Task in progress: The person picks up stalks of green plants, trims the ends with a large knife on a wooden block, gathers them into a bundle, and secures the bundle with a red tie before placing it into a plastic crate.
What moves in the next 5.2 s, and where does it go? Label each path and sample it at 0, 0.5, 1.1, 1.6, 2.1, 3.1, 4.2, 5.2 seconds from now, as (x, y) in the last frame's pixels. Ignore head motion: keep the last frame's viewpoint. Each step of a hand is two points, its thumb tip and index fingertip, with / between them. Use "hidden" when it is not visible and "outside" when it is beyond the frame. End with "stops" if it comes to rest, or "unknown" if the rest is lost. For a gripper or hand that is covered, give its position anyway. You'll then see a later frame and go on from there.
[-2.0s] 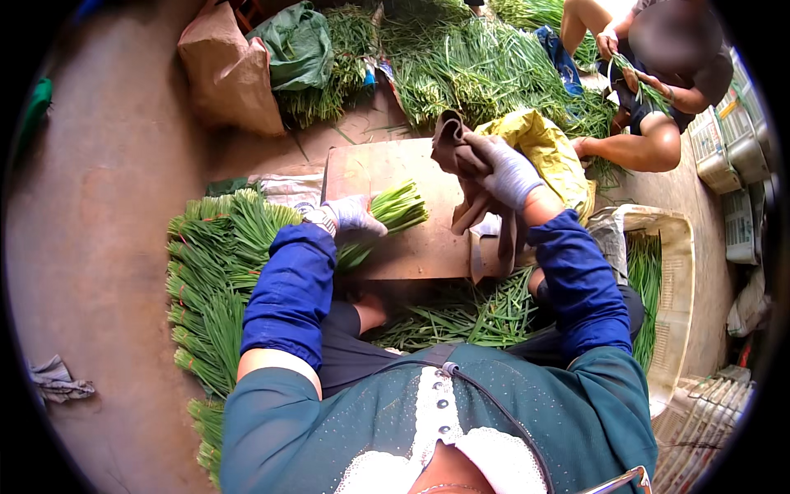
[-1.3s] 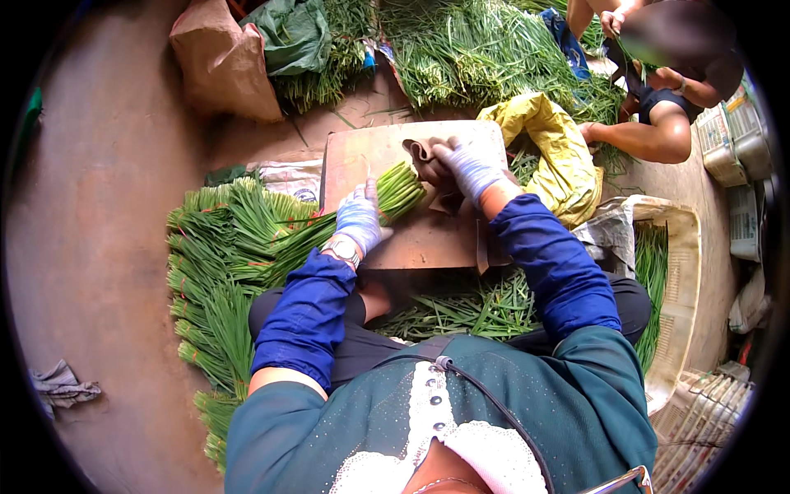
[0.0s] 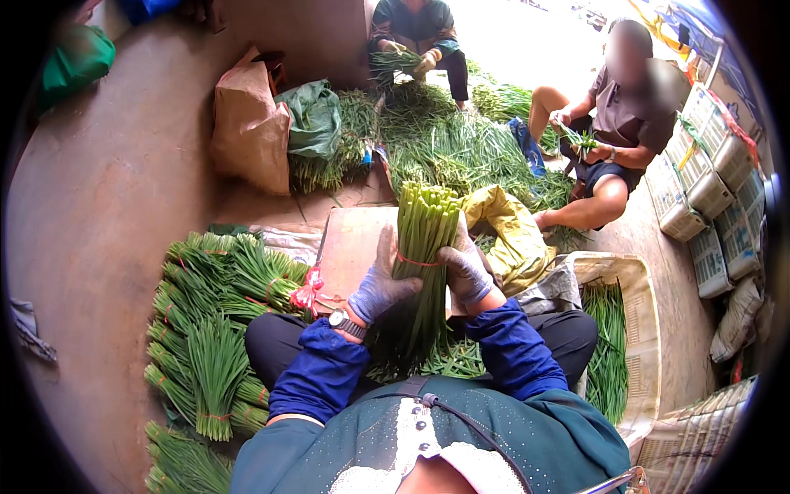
tied bundle of green stalks: (422, 274) (398, 300) (390, 286) (391, 287) (404, 293) (351, 222) (376, 247) (353, 280)
left hand: (419, 281)/(401, 232) (420, 303)/(394, 266) (418, 295)/(382, 261) (413, 309)/(376, 268) (425, 318)/(394, 273) (408, 275)/(438, 263) (383, 261)/(373, 231) (395, 329)/(397, 319)
right hand: (442, 251)/(432, 207) (417, 277)/(406, 264) (411, 267)/(410, 248) (492, 289)/(482, 291) (435, 289)/(436, 234) (458, 223)/(428, 238) (382, 253)/(378, 234) (402, 265)/(408, 262)

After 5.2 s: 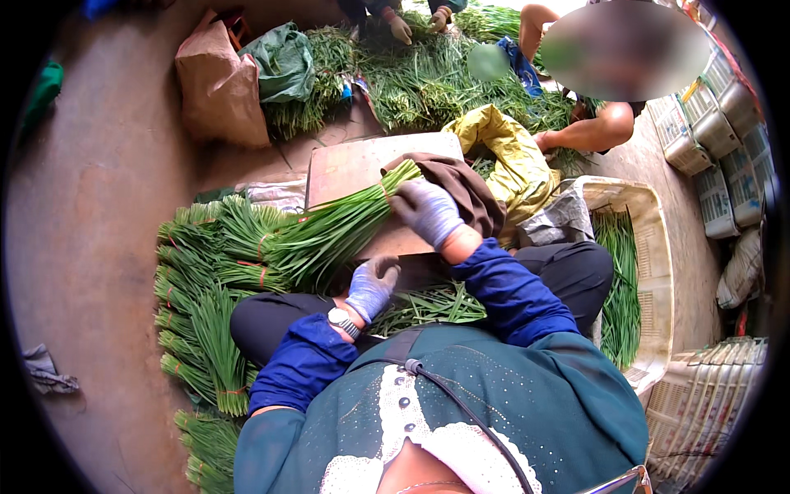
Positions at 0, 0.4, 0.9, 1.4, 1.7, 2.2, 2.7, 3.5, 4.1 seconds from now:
tied bundle of green stalks: (339, 225) (341, 216) (364, 214) (318, 239) (316, 237) (315, 236) (316, 233) (338, 212) (371, 257)
cleaver with wooden handle: hidden hidden (459, 196) (412, 204) (407, 208) (404, 199) (397, 198) (420, 218) hidden
left hand: (395, 272)/(395, 260) (400, 216)/(390, 164) (370, 234)/(363, 186) (387, 230)/(371, 192) (387, 227)/(372, 195) (389, 226)/(378, 197) (386, 227)/(378, 193) (345, 191)/(320, 124) (374, 229)/(301, 156)
right hand: (392, 201)/(399, 196) (438, 229)/(444, 200) (485, 208)/(476, 192) (429, 236)/(438, 233) (423, 238)/(431, 236) (422, 224)/(428, 221) (408, 235)/(415, 229) (449, 228)/(441, 221) (392, 268)/(386, 207)

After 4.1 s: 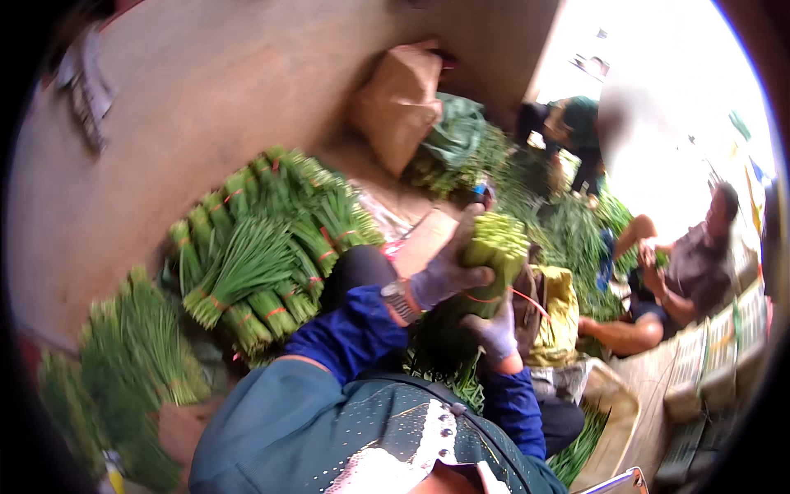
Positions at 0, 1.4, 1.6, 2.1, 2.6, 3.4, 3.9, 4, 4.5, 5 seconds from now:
tied bundle of green stalks: (473, 296) (209, 245) (220, 242) (227, 238) stops
bunch of red ties: (387, 257) (387, 257) (387, 257) (387, 257) (387, 257) (392, 267) (403, 262) stops
left hand: (495, 280)/(483, 211) (209, 245)/(216, 247) (227, 249)/(237, 251) (335, 285)/(334, 281) (369, 282)/(368, 279) (408, 248)/(410, 245) (380, 252)/(376, 255) (386, 246)/(381, 250) (393, 253)/(387, 260) (379, 242)/(386, 248)
right hand: (463, 318)/(487, 280) (496, 286)/(495, 282) (494, 300)/(493, 294) (479, 320)/(480, 315) (492, 324)/(491, 321) (407, 257)/(410, 242) (421, 259)/(425, 252) stops

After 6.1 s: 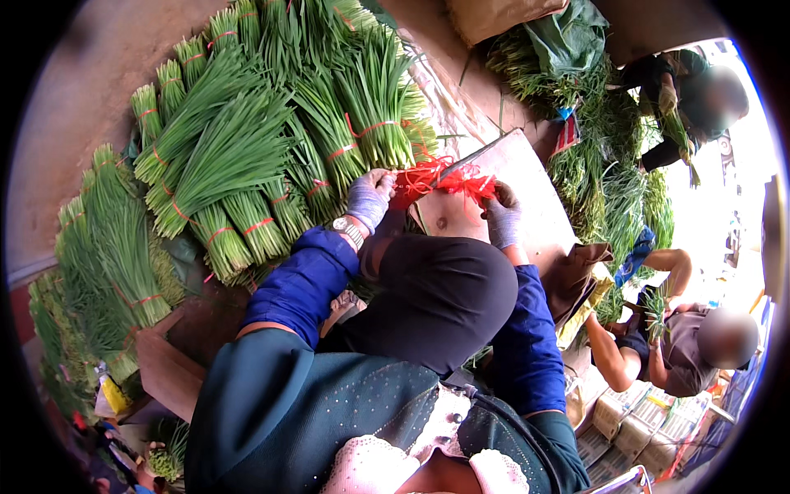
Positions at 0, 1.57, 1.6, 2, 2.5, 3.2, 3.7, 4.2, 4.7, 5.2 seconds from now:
brown cloth: (573, 277) (573, 277) (573, 277) (572, 274) (564, 292) stops
cleaver with wooden handle: hidden (511, 297) (511, 297) (511, 297) (509, 300) (540, 316) (535, 296) (538, 288) (535, 292) (528, 285)
bunch of red ties: (438, 182) (465, 176) stops
single red tie: hidden (571, 319) (558, 317) (539, 289) (518, 259) (512, 270) (501, 263) (506, 249) stops
left hand: (391, 174)/(396, 176) (553, 278)/(552, 271) (539, 271)/(536, 264) (499, 230)/(491, 221) (489, 219)/(486, 214) (490, 224)/(486, 221) (478, 231)/(487, 212) (479, 213)/(477, 206) (508, 194)/(524, 182) (510, 271)/(508, 267)
right hand: (486, 196)/(489, 184) (533, 309)/(564, 304) (541, 307)/(575, 303) (557, 301)/(579, 286) (501, 337)/(509, 335) (513, 350)/(513, 355) (506, 319)/(517, 318) (504, 286)/(520, 273) (517, 319)/(532, 309) (502, 320)/(510, 323)

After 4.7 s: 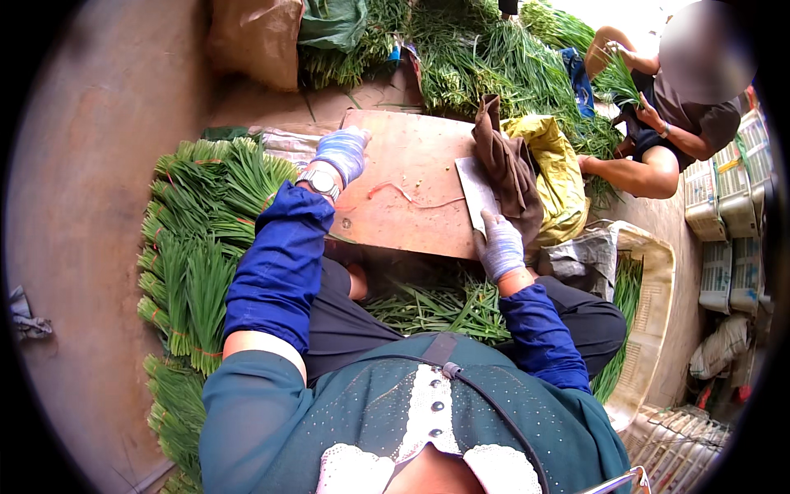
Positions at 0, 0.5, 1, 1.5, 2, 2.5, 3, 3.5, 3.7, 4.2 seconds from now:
left hand: (364, 160)/(369, 140) (445, 203)/(442, 202) (474, 160)/(471, 153) unknown
right hand: (480, 232)/(485, 213) (477, 244)/(489, 240) (510, 223)/(520, 218) (641, 340)/(640, 336) (586, 398)/(587, 397) (569, 405)/(581, 401) (583, 395)/(596, 393) (537, 400)/(543, 402) (530, 392)/(539, 395) (524, 384)/(522, 382)

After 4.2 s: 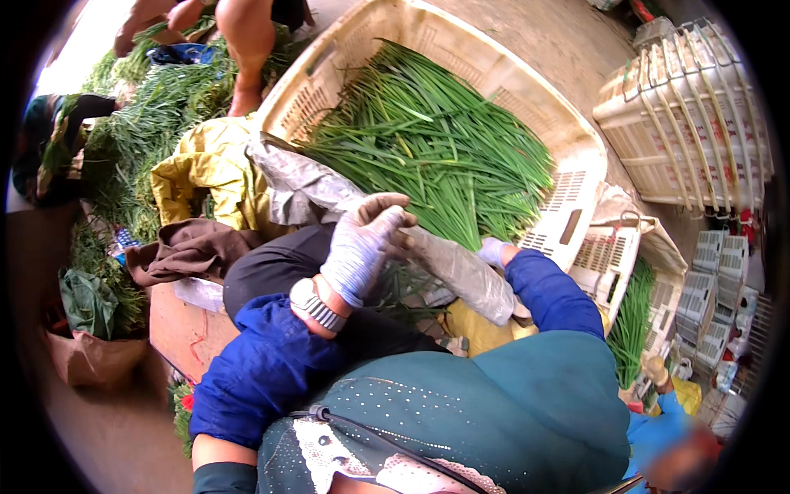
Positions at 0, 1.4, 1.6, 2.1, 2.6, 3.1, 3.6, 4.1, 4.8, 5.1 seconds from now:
loose bunch of green stalks: hidden (448, 209) (449, 207) (457, 208) (577, 99) (127, 328) (184, 406) (199, 408) (195, 429) (189, 439)
left hand: (398, 210)/(404, 201) (398, 209)/(404, 200) (391, 210)/(395, 200) (371, 212)/(372, 201) (385, 221)/(389, 205) (285, 423)/(224, 310) (179, 428)/(164, 391) (180, 428)/(173, 418) (167, 429)/(162, 421) (164, 446)/(158, 437)
right hand: (462, 257)/(464, 250) (472, 259)/(471, 247) (476, 259)/(478, 243) (492, 257)/(487, 230) (629, 173)/(623, 126) (279, 400)/(238, 358) (263, 398)/(231, 382) (281, 378)/(227, 360) (280, 247)/(271, 224) (231, 330)/(227, 322)

